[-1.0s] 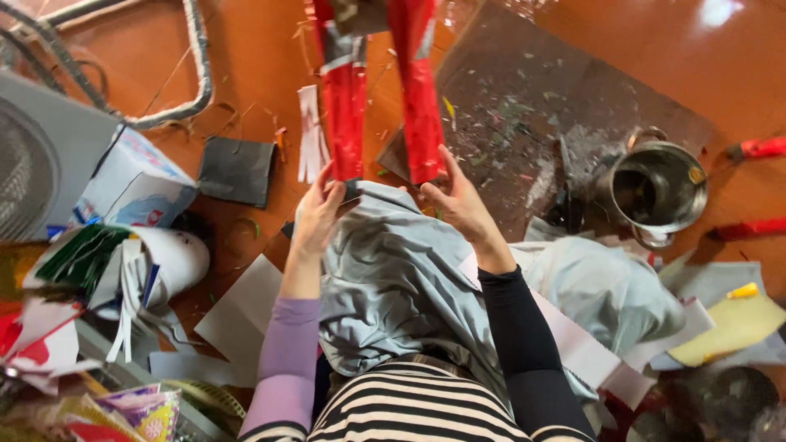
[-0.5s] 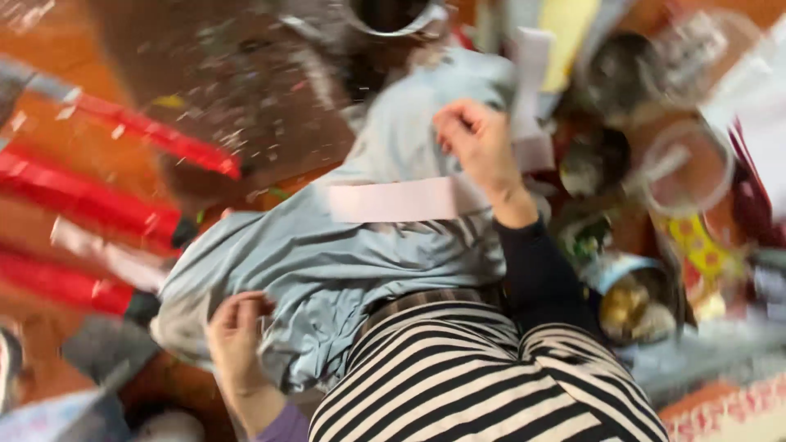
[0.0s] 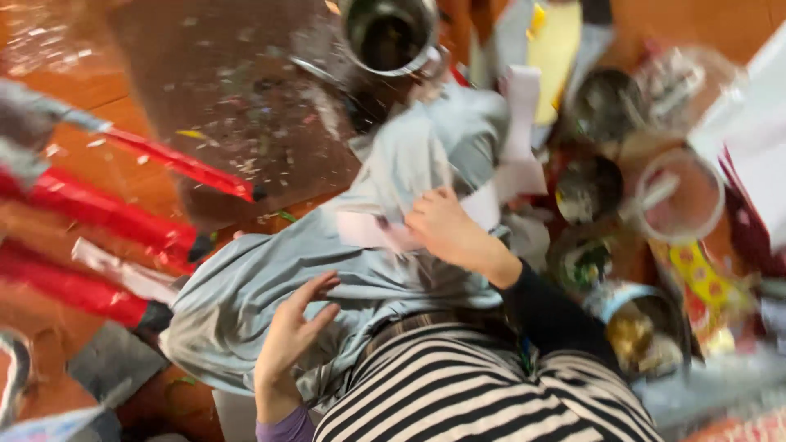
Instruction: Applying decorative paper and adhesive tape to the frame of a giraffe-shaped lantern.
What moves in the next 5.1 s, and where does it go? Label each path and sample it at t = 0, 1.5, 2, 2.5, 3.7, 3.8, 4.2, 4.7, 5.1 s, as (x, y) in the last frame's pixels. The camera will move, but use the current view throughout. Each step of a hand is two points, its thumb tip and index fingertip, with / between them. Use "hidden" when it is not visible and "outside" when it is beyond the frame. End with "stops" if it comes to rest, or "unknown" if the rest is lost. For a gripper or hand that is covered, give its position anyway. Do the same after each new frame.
red and white serrated paper strip: (424, 223) (159, 222) (122, 188) (251, 244) (315, 210) (315, 212) (313, 182) (275, 195) (247, 142)
left hand: (341, 308)/(337, 270) (205, 277)/(222, 271) (190, 238)/(209, 234) (210, 236)/(194, 197) (299, 208)/(301, 195) (297, 212)/(295, 196) (277, 200)/(287, 191) (264, 178)/(269, 177) (303, 195)/(284, 176)
right hand: (412, 233)/(412, 227) (101, 212)/(35, 173) (51, 113)/(96, 127) (223, 233)/(175, 238) (320, 166)/(325, 170) (321, 165)/(325, 168) (315, 112)/(320, 106) (289, 175)/(281, 162) (225, 108)/(206, 85)

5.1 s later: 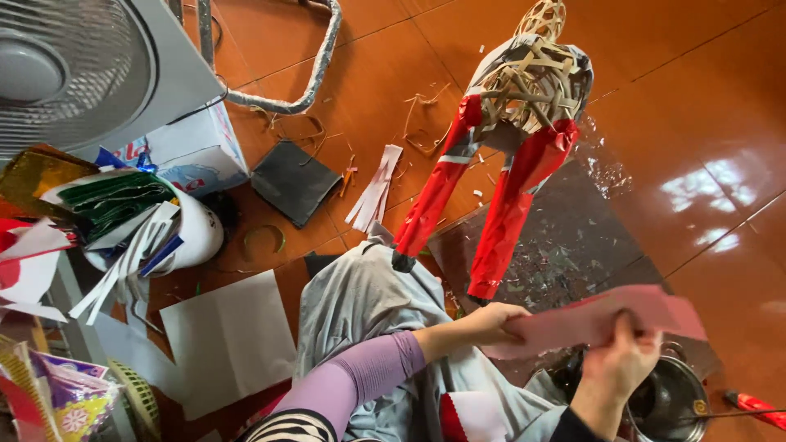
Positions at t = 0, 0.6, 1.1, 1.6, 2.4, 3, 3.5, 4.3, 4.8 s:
red and white serrated paper strip: (589, 319) (513, 297) (511, 305) (510, 297) (514, 299) (522, 307) (518, 302) (513, 294) (515, 293)
thin glue brush: (739, 414) hidden hidden outside (708, 441) (678, 413) (583, 280) (525, 366) (552, 377)
left hand: (522, 346)/(532, 326) (490, 320)/(487, 303) (481, 330)/(485, 310) (478, 318)/(479, 301) (475, 322)/(479, 304) (480, 319)/(483, 312) (479, 322)/(483, 322) (479, 314)/(485, 319) (481, 315)/(489, 322)
right hand: (625, 312)/(642, 301) (636, 405)/(665, 410) (670, 440)/(677, 441) outside outside (627, 433)/(617, 425) (551, 303)/(550, 304) (503, 419)/(507, 394) (524, 427)/(531, 409)

